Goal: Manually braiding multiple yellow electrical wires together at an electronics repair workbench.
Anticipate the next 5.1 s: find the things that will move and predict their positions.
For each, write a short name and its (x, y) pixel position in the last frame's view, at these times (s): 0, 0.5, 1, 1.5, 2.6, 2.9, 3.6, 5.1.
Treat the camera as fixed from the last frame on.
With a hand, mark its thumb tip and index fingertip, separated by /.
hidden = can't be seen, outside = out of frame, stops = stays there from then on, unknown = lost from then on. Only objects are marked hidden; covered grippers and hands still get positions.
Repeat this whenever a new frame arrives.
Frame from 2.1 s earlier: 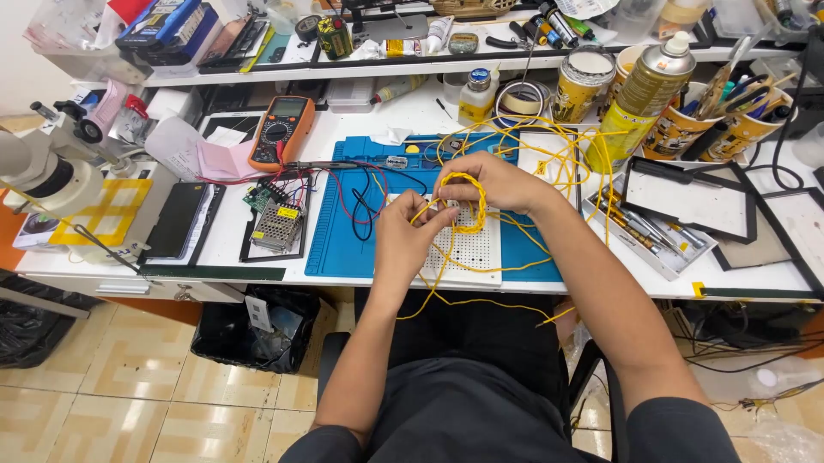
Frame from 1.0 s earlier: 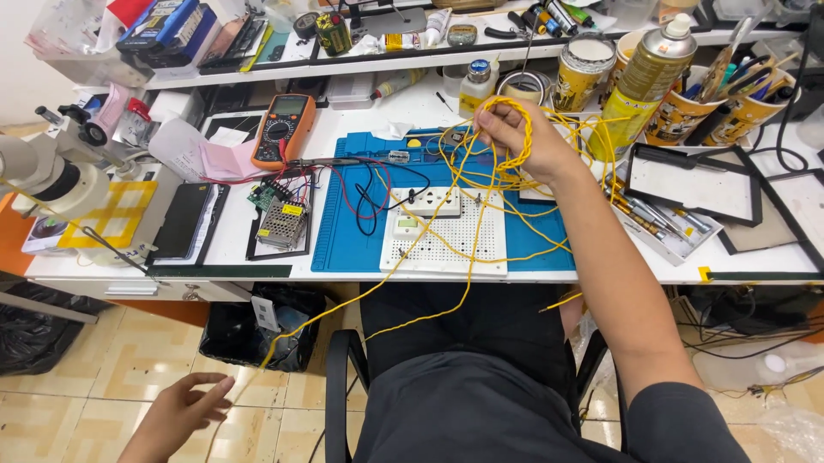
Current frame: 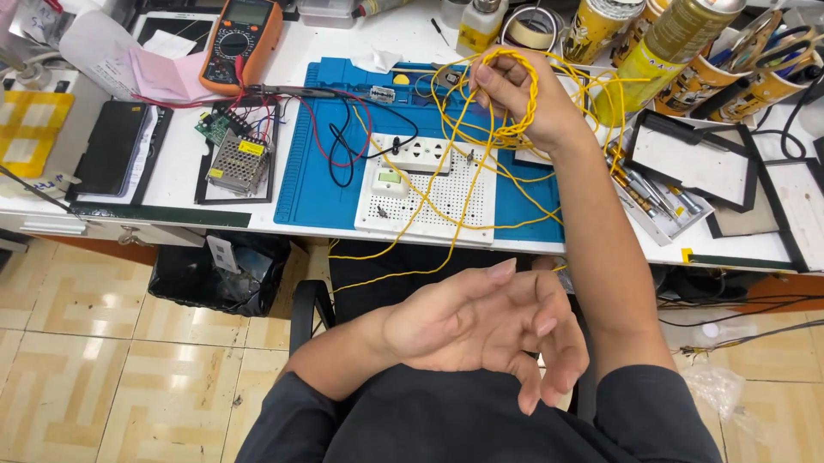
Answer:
partly braided bunch of yellow wires: (530, 77) (527, 72) (511, 70) (504, 71) (479, 76) (487, 87) (468, 95) (320, 15)
left hand: (516, 263)/(530, 333) (481, 66)/(458, 50) (473, 89)/(473, 55) (467, 76)/(468, 64) (449, 60)/(449, 47) (460, 77)/(462, 64) (458, 94)/(462, 86) outside
right hand: (472, 68)/(472, 87) (471, 61)/(466, 73) (465, 64)/(460, 72) (464, 58)/(449, 57) (466, 85)/(457, 61) (451, 97)/(456, 90) (446, 114)/(449, 114) (803, 344)/(773, 353)

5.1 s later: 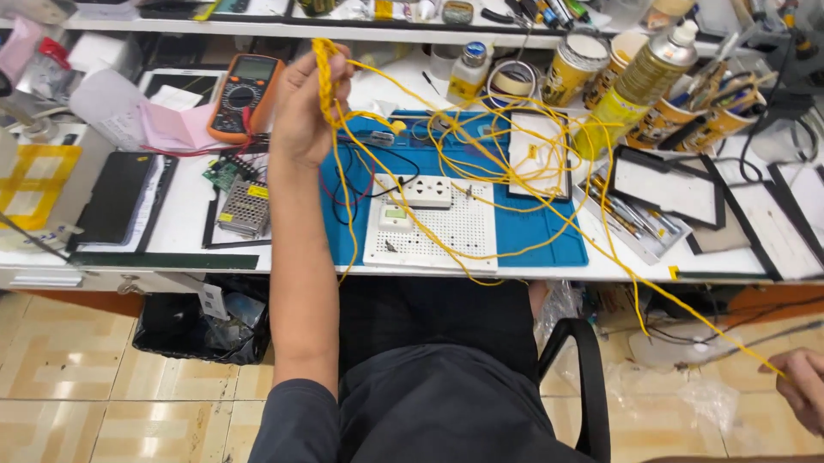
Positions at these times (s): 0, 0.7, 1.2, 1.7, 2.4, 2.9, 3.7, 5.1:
partly braided bunch of yellow wires: (324, 80) (318, 152) (378, 155) (447, 135) (444, 128) (452, 123) (477, 126) (515, 116)
left hand: (341, 63)/(347, 54) (357, 157)/(353, 147) (402, 152)/(404, 142) (444, 132)/(447, 118) (441, 125)/(445, 90) (446, 120)/(444, 112) (448, 119)/(448, 117) (463, 158)/(454, 166)
right hand: (784, 357)/(759, 368) (590, 242)/(604, 245) (528, 141)/(531, 135) (464, 115)/(456, 98) (453, 124)/(445, 105) (457, 120)/(451, 103) (455, 115)/(457, 110) (500, 88)/(491, 90)

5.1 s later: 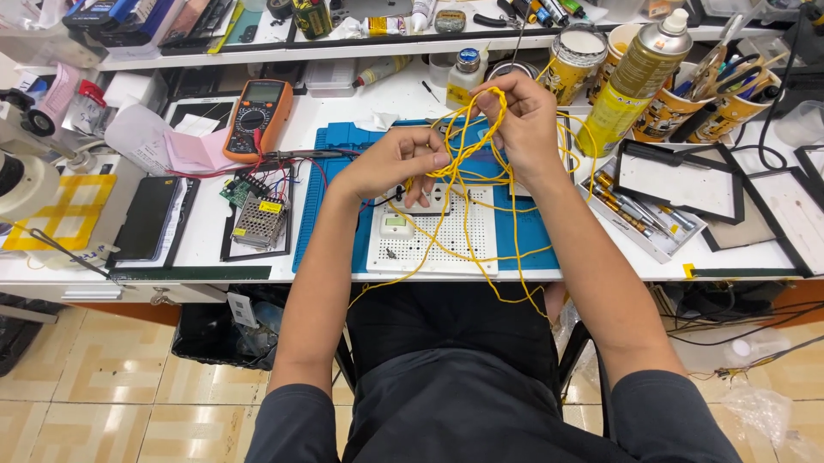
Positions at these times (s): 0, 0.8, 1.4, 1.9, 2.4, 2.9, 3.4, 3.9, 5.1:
partly braided bunch of yellow wires: (498, 116) (478, 142) (464, 149) (460, 129) (451, 123) (496, 118) (519, 138) (506, 126) (486, 131)
left hand: (450, 160)/(444, 168) (445, 141)/(444, 155) (445, 153)/(447, 142) (436, 129)/(430, 129) (424, 118)/(424, 115) (431, 134)/(430, 128) (440, 138)/(435, 132) (438, 133)/(433, 129) (447, 130)/(441, 126)
right hand: (481, 90)/(475, 93) (446, 127)/(443, 125) (442, 140)/(436, 128) (439, 129)/(448, 123) (445, 143)/(435, 151) (501, 122)/(474, 105) (520, 120)/(447, 136) (492, 137)/(484, 151) (452, 123)/(449, 126)

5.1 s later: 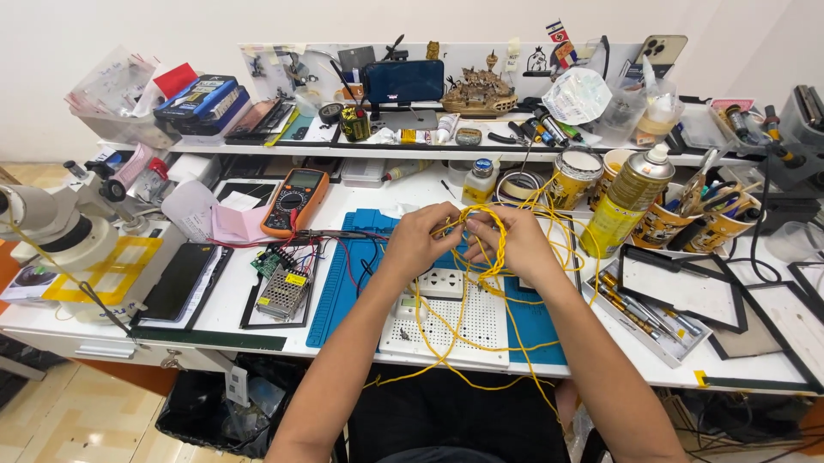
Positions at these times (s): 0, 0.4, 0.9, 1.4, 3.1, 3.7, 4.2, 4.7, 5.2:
partly braided bunch of yellow wires: (500, 231) (500, 232) (499, 243) (491, 247) (625, 198) (529, 247) (505, 246) (507, 248) (493, 249)
left hand: (465, 228)/(460, 224) (460, 225)/(460, 220) (467, 236)/(470, 228) (465, 230)/(474, 224) outside outside (466, 229)/(464, 220) (462, 243)/(468, 239) (459, 249)/(463, 247)
right hand: (470, 223)/(467, 225) (464, 228)/(468, 223) (468, 239)/(472, 234) (467, 237)/(456, 206) (580, 196)/(573, 197) (483, 237)/(484, 232) (470, 238)/(469, 231) (467, 240)/(468, 235) (464, 240)/(470, 235)

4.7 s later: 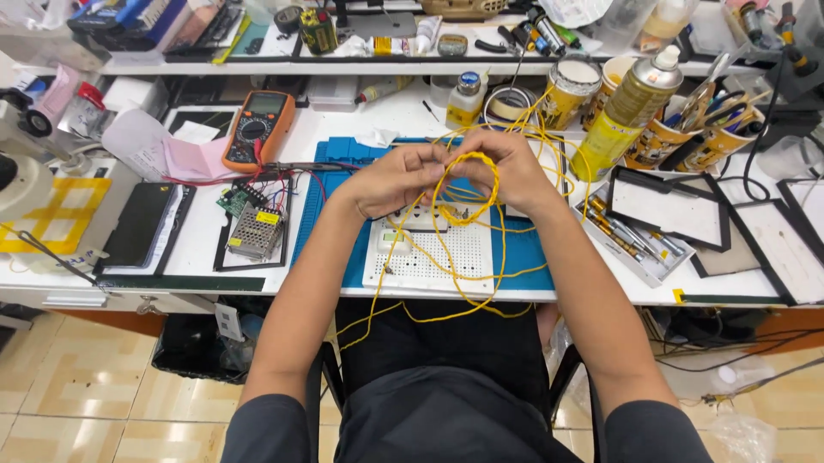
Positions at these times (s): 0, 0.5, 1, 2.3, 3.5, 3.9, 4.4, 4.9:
partly braided bunch of yellow wires: (494, 174) (479, 175) (468, 172) (484, 171) (507, 103) stops
left hand: (445, 170)/(452, 166) (442, 177)/(447, 174) (443, 167)/(443, 166) (434, 152)/(435, 157) (444, 164)/(445, 158) (443, 164)/(445, 157) (443, 166)/(445, 157) (438, 151)/(439, 138)
right hand: (451, 167)/(451, 161) (448, 167)/(454, 161) (446, 160)/(450, 165) (492, 187)/(464, 184) (454, 156)/(468, 97) (460, 162)/(468, 96) (453, 162)/(458, 103) (454, 156)/(463, 88)

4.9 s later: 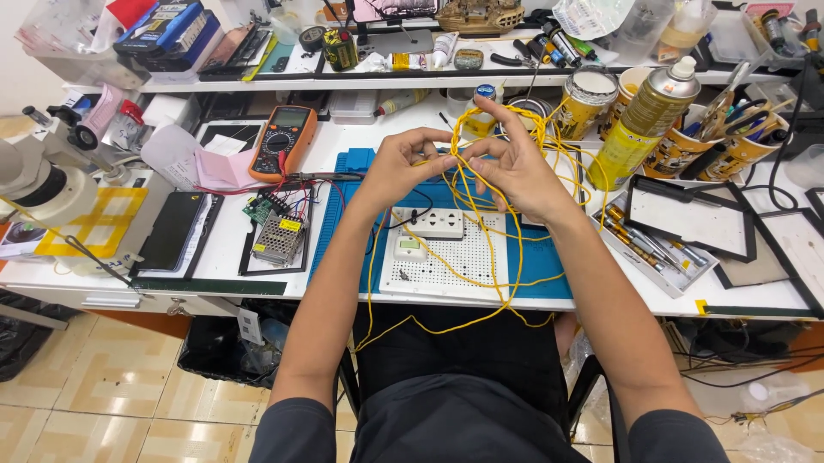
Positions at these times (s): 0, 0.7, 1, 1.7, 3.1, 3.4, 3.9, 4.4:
partly braided bunch of yellow wires: (518, 112) (514, 117) (516, 114) (514, 123) (508, 136) (509, 133) (491, 157) (522, 111)
left hand: (454, 159)/(456, 147) (457, 164)/(465, 155) (461, 165)/(467, 156) (447, 169)/(461, 162) (458, 149)/(467, 153) (457, 158)/(464, 160) (457, 192)/(444, 196) (317, 337)/(330, 358)
right hand: (470, 164)/(479, 98) (464, 171)/(475, 101) (464, 172)/(476, 102) (466, 173)/(476, 117) (471, 159)/(493, 172) (461, 161)/(461, 137) (457, 186)/(481, 199) (495, 145)/(505, 158)

